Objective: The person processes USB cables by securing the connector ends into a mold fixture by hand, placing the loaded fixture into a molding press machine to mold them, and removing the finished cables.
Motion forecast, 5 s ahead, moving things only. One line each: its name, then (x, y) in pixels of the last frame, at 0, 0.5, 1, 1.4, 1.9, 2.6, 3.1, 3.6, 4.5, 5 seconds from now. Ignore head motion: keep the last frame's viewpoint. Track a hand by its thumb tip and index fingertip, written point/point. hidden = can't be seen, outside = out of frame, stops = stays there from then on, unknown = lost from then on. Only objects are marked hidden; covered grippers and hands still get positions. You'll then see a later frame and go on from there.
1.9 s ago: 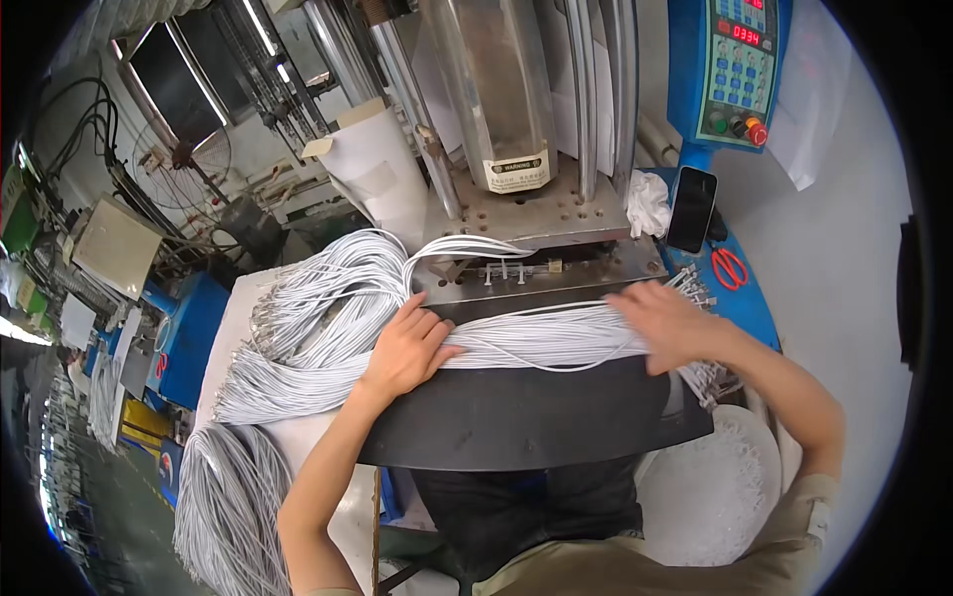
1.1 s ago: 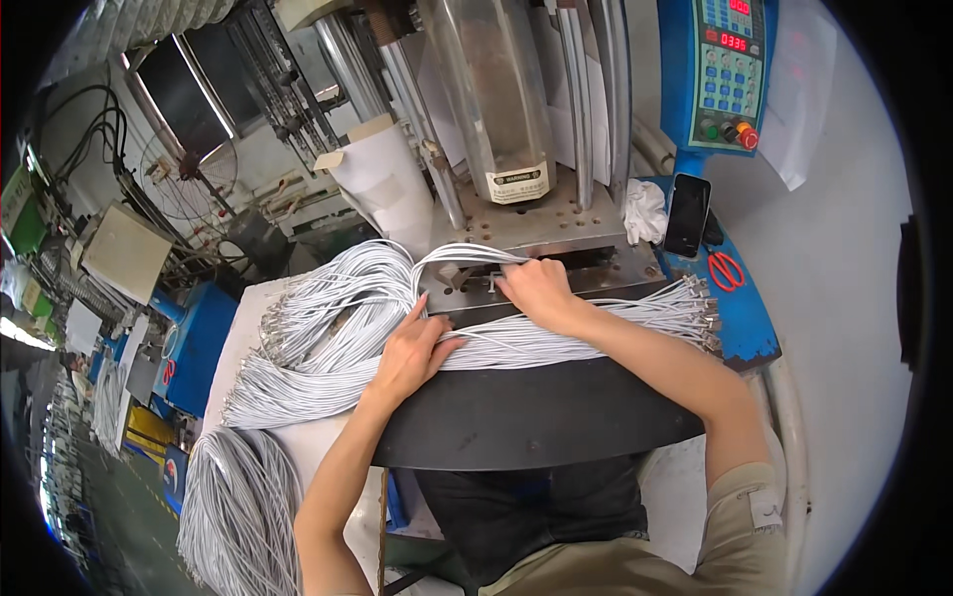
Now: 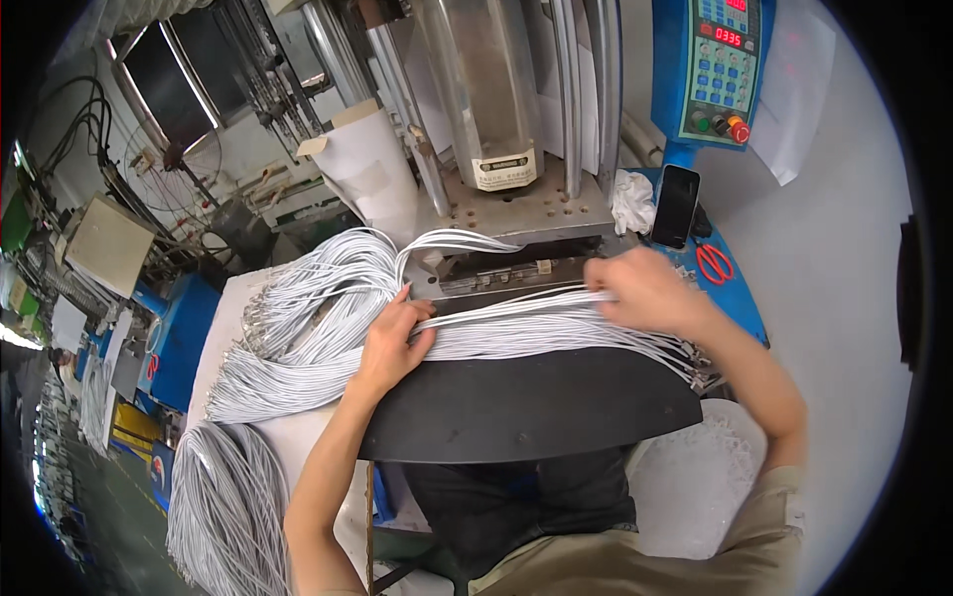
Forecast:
dark metal mold fixture bar: (502, 276) (502, 276) (502, 276) (495, 279) (587, 313) (529, 317) (530, 343) (530, 355) (537, 369) (576, 285)
small bunch of white USB cables: (499, 308) (515, 314) (508, 473) (465, 479) (481, 484) (463, 492) (462, 495) (471, 494) (490, 493) (538, 425)
left hand: (429, 329)/(426, 321) (433, 319)/(421, 313) (568, 412)/(568, 401) (523, 384)/(517, 400) (521, 385)/(525, 389) (515, 389)/(527, 389) (522, 398)/(525, 407) (523, 400)/(529, 409) (521, 390)/(528, 400) (544, 271)/(546, 277)
right hand: (607, 303)/(600, 287) (677, 306)/(670, 293) (590, 335)/(570, 319) (548, 279)/(541, 259) (581, 336)/(586, 331) (531, 337)/(541, 337) (535, 339)/(532, 359) (528, 360)/(523, 369) (539, 392)/(549, 380) (597, 277)/(606, 269)

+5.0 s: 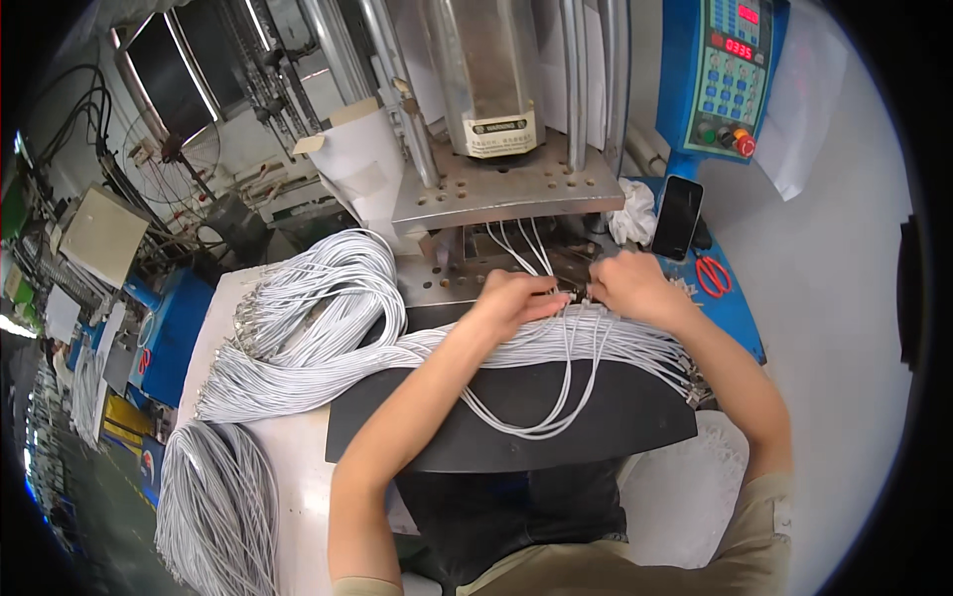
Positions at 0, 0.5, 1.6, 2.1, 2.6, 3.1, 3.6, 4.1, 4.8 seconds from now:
small bunch of white USB cables: (536, 262) (526, 294) (313, 294) hidden hidden hidden hidden hidden hidden
small bunch of white USB cables: (533, 432) (531, 434) (531, 434) (555, 427) (541, 332) (542, 315) stops
left hand: (546, 276)/(547, 282) (524, 282)/(534, 296) (300, 280)/(312, 299) (621, 357)/(607, 336) (548, 257)/(537, 259) (550, 260)/(527, 237) (568, 354)/(555, 278) (433, 476)/(443, 498) (445, 484)/(457, 503)
right hand: (599, 284)/(608, 276) (533, 191)/(533, 180) (550, 272)/(560, 262) (619, 300)/(628, 296) (546, 198)/(544, 179) (546, 247)/(532, 221) (571, 319)/(554, 272) (636, 442)/(601, 412) (634, 446)/(600, 412)

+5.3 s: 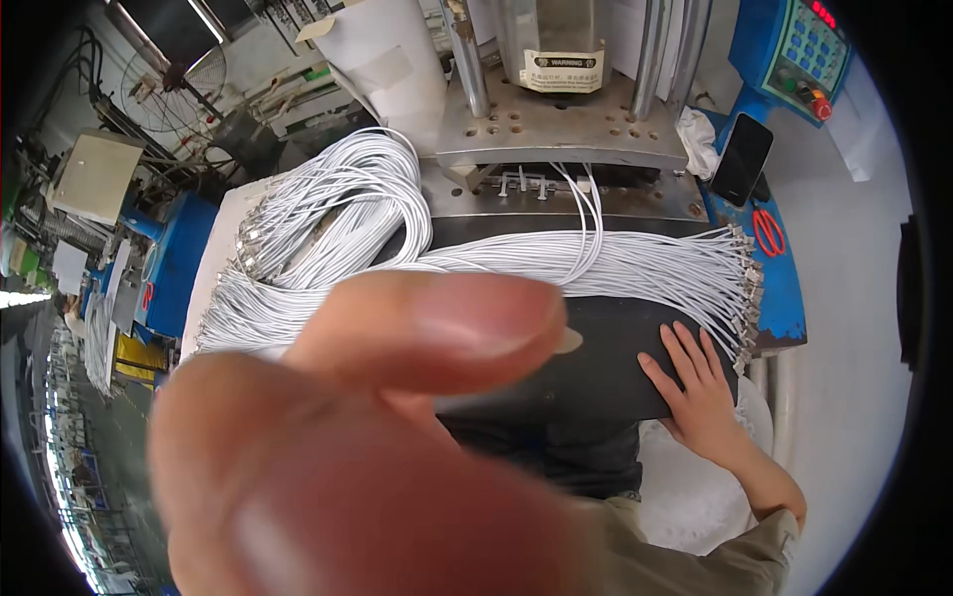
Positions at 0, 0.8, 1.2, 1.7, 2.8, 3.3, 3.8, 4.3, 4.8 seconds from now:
small bunch of white USB cables: (591, 250) (591, 250) (482, 202) (445, 168) (611, 234) stops
small bunch of white USB cables: hidden hidden hidden hidden (493, 244) (512, 277) (528, 230) (541, 284) (544, 433)
left hand: outside (422, 543)/outside (490, 279)/(495, 259) (468, 259)/(476, 245) (486, 259)/(485, 236) (507, 302)/(498, 274) (393, 219)/(408, 228) (517, 297)/(496, 290) (558, 470)/(579, 424)
right hand: (667, 414)/(646, 360) (647, 271)/(646, 219) (548, 210)/(536, 201) (558, 199)/(569, 206) (513, 256)/(520, 238) (540, 285)/(544, 269) (625, 254)/(625, 243) (627, 287)/(625, 272) (646, 284)/(649, 253)

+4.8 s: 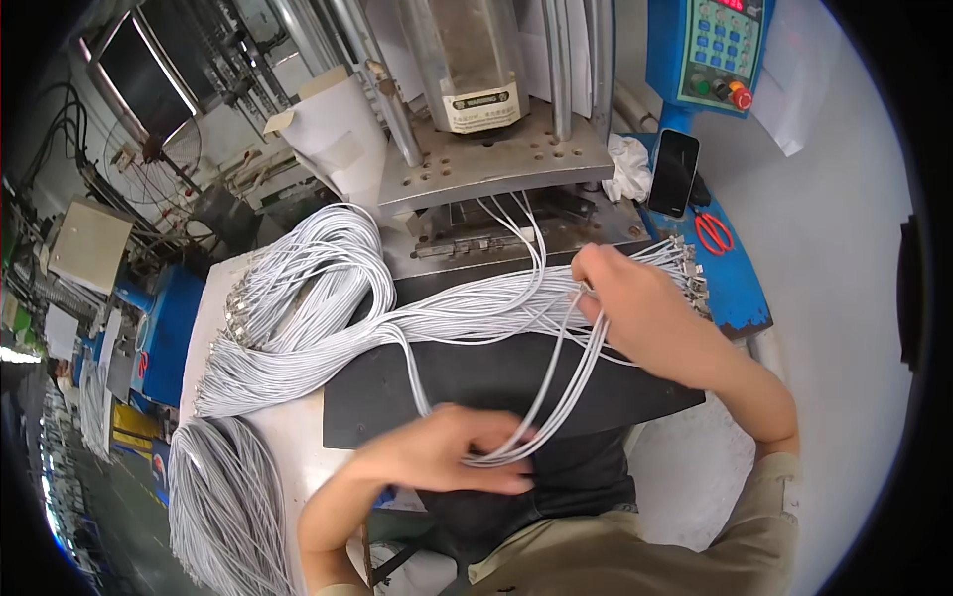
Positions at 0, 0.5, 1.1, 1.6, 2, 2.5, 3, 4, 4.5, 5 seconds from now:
dark metal mold fixture bar: (471, 246) (479, 243) (590, 295) (519, 346) (521, 322) (513, 332) (520, 327) (524, 344) (524, 351) (525, 340)
small bunch of white USB cables: (506, 453) (459, 469) (469, 477) (467, 480) (472, 482) (477, 481) (480, 481) (488, 483) (496, 487) (495, 487)
left hand: (525, 485)/(541, 443) (527, 379)/(514, 385) (517, 379)/(524, 380) (527, 405)/(526, 401) (519, 400)/(524, 391) (522, 392)/(530, 393) (503, 373)/(511, 386) (500, 373)/(512, 375) (502, 379)/(517, 387) (503, 384)/(514, 385)
right hand: (582, 308)/(578, 280) (548, 234)/(545, 223) (580, 320)/(585, 316) (525, 351)/(534, 370) (545, 325)/(537, 351) (533, 339)/(542, 353) (541, 362)/(550, 333) (551, 369)/(553, 347) stops

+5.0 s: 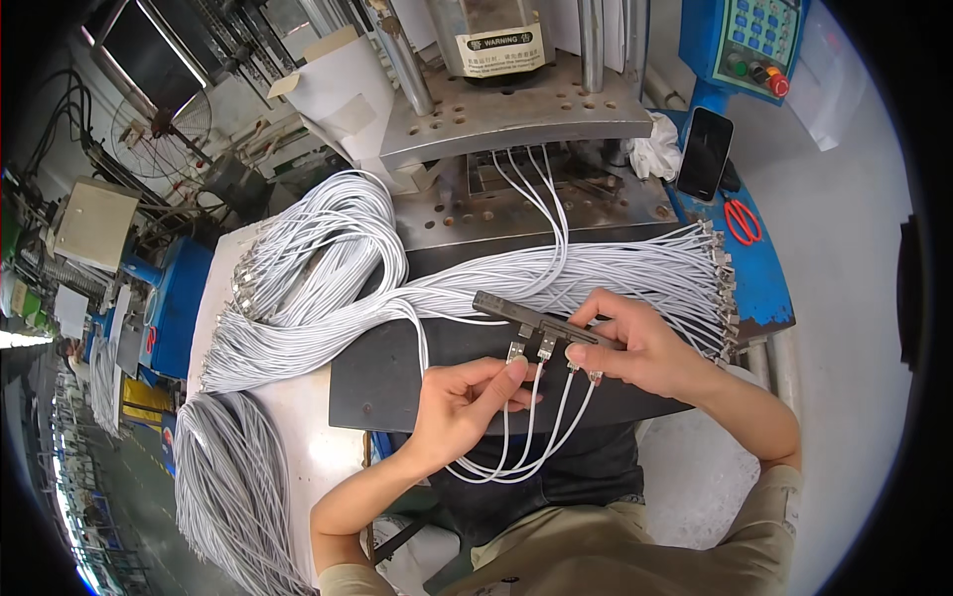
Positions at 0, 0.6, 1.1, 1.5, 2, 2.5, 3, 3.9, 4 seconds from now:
dark metal mold fixture bar: (545, 323) (545, 335) (621, 251) (605, 237) (596, 236) (596, 236) (592, 236) hidden hidden
small bunch of white USB cables: (561, 250) (561, 250) (561, 250) (540, 245) (529, 237) (466, 333) (319, 253) hidden hidden
small bunch of white USB cables: (503, 474) (504, 477) (550, 415) (546, 397) (540, 398) (540, 398) (540, 398) (544, 302) (542, 300)
left hand: (518, 369)/(530, 370) (513, 370)/(532, 377) (469, 282)/(463, 257) (546, 222)/(555, 233) (534, 223)/(543, 240) (476, 346)/(484, 363) (312, 242)/(325, 268) (563, 214)/(543, 211) (560, 212)/(540, 210)
right hand: (573, 360)/(576, 339) (573, 369)/(574, 347) (646, 274)/(646, 270) (629, 234)/(633, 219) (556, 106)/(559, 99) (511, 188)/(548, 173) (600, 221)/(615, 213) (561, 119)/(562, 101) (560, 123)/(560, 102)

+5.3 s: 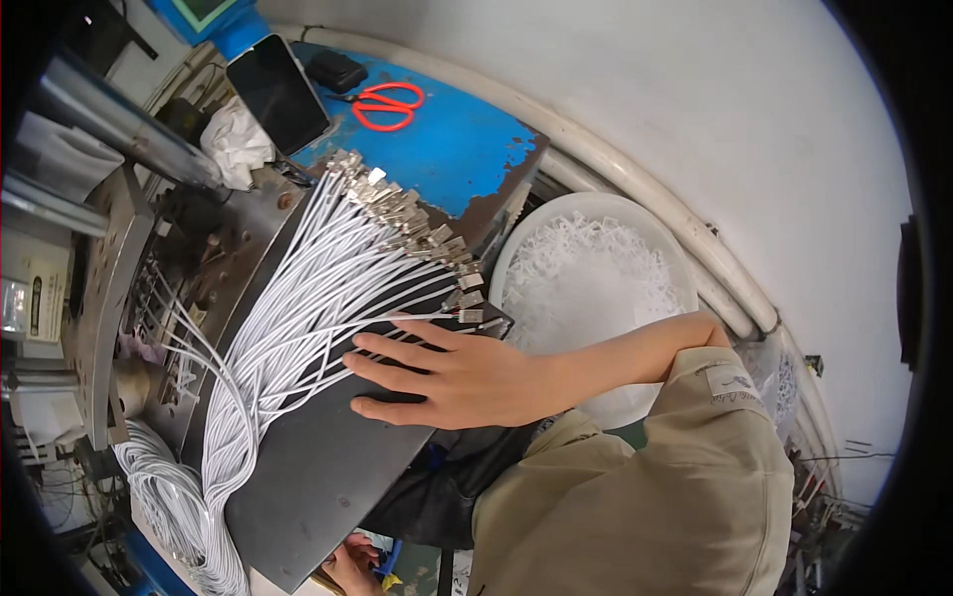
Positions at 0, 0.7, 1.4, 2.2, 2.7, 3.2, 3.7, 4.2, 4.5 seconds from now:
small bunch of white USB cables: (226, 380) (226, 380) (226, 380) (181, 432) (134, 467) (132, 478) (173, 413) stops
small bunch of white USB cables: hidden hidden hidden hidden hidden hidden (203, 446) (194, 448) (184, 427)
translucent plastic sprue: (182, 372) (182, 372) (182, 372) (182, 372) (185, 386) (418, 470) hidden hidden hidden
left hand: (336, 534)/(359, 537) (328, 540)/(361, 542) (350, 534)/(391, 535) (272, 469)/(245, 438) (201, 458)/(195, 457) (202, 464)/(194, 461) (202, 466)/(183, 459) (174, 519)/(163, 511) (181, 517)/(170, 507)
right hand: (413, 406)/(366, 399) (453, 434)/(418, 436) (561, 344)/(547, 313) (174, 412)/(184, 407) (199, 380)/(202, 363) (258, 408)/(246, 370) (241, 406)/(219, 399) (257, 382)/(242, 383) (252, 351)/(249, 331)

